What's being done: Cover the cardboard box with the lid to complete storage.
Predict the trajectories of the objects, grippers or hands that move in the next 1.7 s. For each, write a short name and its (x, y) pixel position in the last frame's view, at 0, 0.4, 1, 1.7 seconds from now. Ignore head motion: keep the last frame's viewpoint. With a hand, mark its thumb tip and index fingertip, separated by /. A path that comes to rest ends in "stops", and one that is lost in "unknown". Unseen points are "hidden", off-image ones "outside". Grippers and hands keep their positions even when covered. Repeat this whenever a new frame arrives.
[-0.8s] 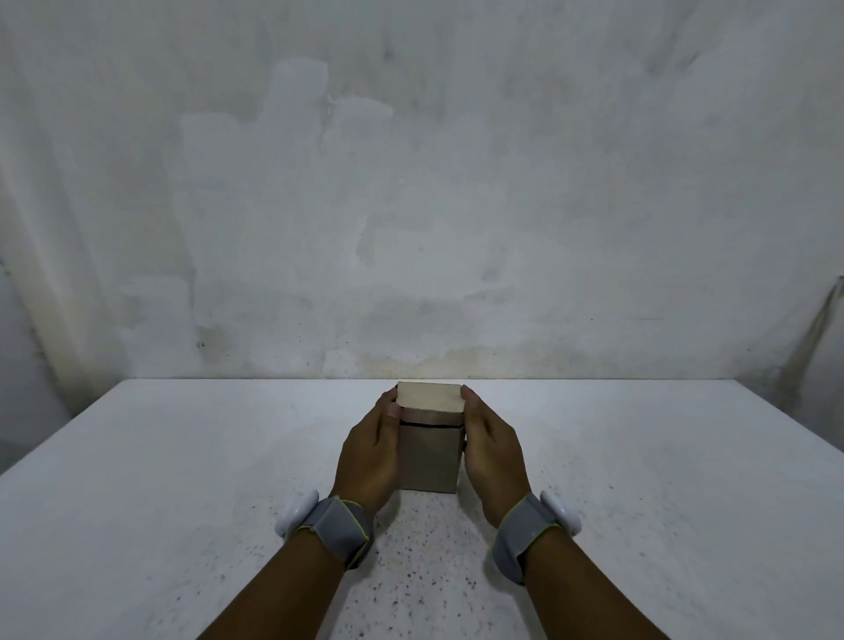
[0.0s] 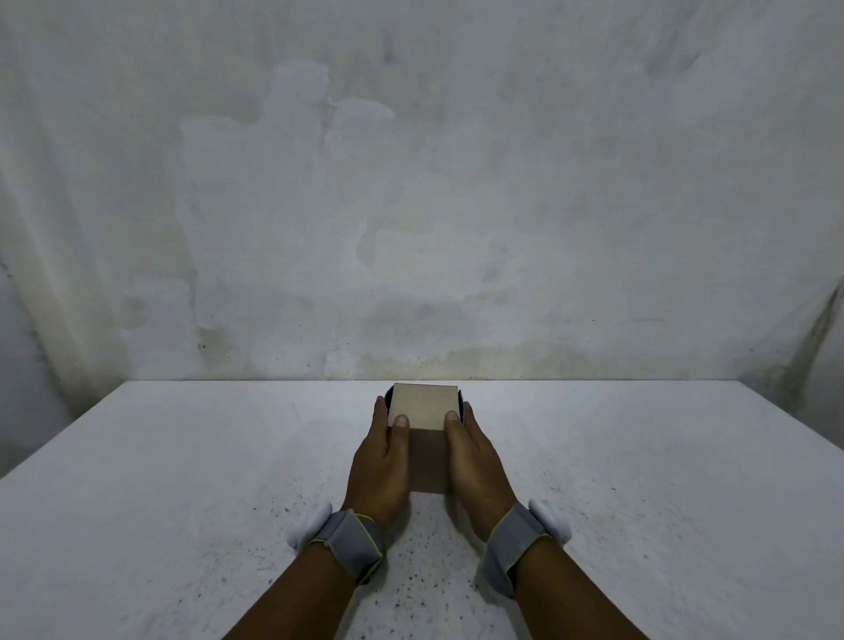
small brown cardboard box with flap lid: (426, 437) (414, 414) (412, 381) (413, 372)
left hand: (402, 412)/(387, 388) (393, 390)/(386, 366) (394, 362)/(378, 346) (397, 353)/(383, 347)
right hand: (454, 408)/(458, 396) (439, 384)/(433, 380) (443, 359)/(439, 366) (439, 353)/(458, 345)

